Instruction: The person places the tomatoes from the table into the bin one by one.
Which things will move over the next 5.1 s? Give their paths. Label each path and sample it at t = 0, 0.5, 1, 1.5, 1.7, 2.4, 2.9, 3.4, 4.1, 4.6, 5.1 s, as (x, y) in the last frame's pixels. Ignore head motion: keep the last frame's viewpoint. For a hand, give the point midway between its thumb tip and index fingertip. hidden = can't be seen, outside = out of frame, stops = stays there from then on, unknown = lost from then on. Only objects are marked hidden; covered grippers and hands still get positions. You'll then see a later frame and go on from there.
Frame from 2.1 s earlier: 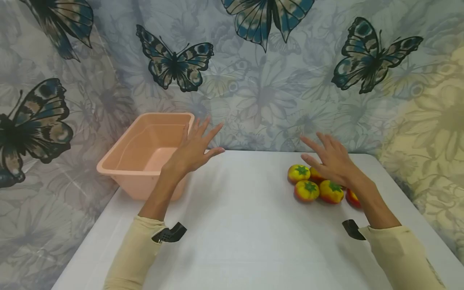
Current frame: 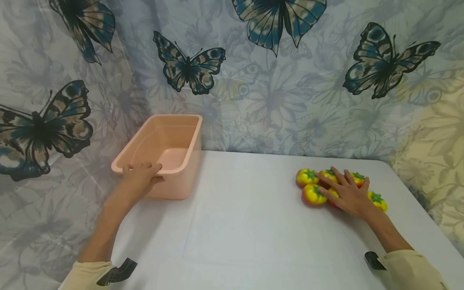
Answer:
peach plastic bin: (161, 155) (164, 159) (185, 162) (210, 162) (221, 162) (237, 158) stops
left hand: (166, 180) (172, 184) (194, 190) (223, 189) (234, 188) (253, 179) (250, 180) (250, 178) (216, 154) (218, 157) unknown
right hand: (326, 182) (325, 182) (326, 181) (325, 181) (325, 181) (326, 181) (321, 179) (321, 178) (341, 159) (350, 154) (361, 153)

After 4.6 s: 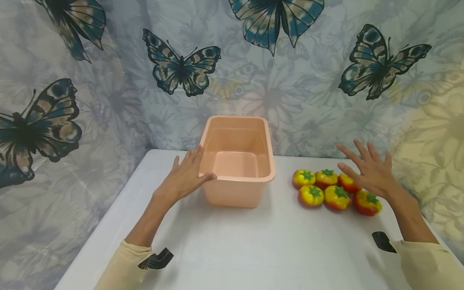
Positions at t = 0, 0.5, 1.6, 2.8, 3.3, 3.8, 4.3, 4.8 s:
red-yellow tomato: (367, 203) (367, 203) (365, 203) (365, 173) (348, 161) (317, 156) (280, 150) (252, 154)
right hand: (347, 155) (357, 154) (371, 197) (367, 172) (351, 159) (321, 151) (281, 148) (255, 153)

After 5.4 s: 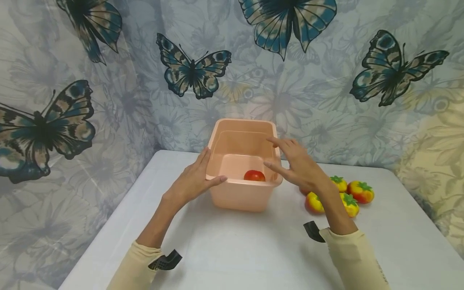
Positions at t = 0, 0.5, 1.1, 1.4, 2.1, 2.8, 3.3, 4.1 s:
red-yellow tomato: (360, 192) (360, 192) (360, 192) (360, 192) (360, 192) (360, 192) (361, 191) (365, 168)
right hand: (273, 152) (297, 143) (334, 144) (339, 147) (363, 170) (372, 188) (372, 193) (373, 164)

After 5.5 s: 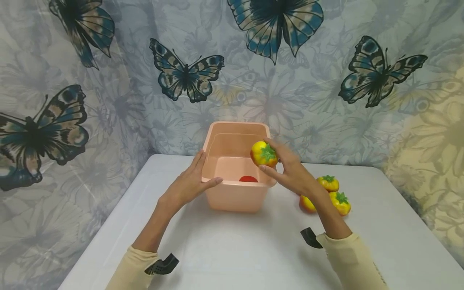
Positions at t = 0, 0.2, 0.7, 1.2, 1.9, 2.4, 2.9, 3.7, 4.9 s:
red-yellow tomato: (264, 154) (228, 175) stops
red-yellow tomato: (339, 203) (339, 203) (339, 203) (339, 203) (339, 203) (337, 203) (337, 203) (327, 180) hidden
right hand: (269, 154) (264, 156) (270, 157) (294, 163) (332, 183) (342, 203) (342, 204) (330, 179) (266, 159)

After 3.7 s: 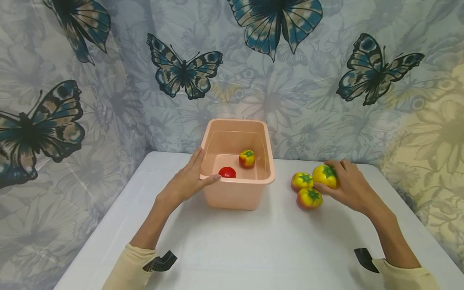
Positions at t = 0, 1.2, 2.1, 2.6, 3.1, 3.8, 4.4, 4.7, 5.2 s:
red-yellow tomato: (325, 182) (325, 182) (325, 182) (325, 182) (324, 182) (315, 160) (265, 152) hidden hidden
right hand: (327, 176) (264, 156) (317, 164) (329, 179) (330, 183) (319, 159) (271, 152) (263, 156) (285, 165)

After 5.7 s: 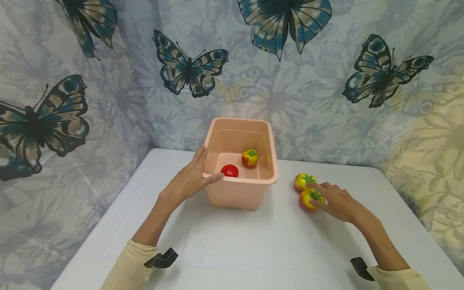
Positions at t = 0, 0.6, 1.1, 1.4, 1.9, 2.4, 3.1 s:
red-yellow tomato: (312, 199) (312, 196) (291, 155) (264, 151) (218, 171) stops
right hand: (315, 197) (312, 197) (293, 154) (267, 151) (265, 155) (301, 163) (307, 183)

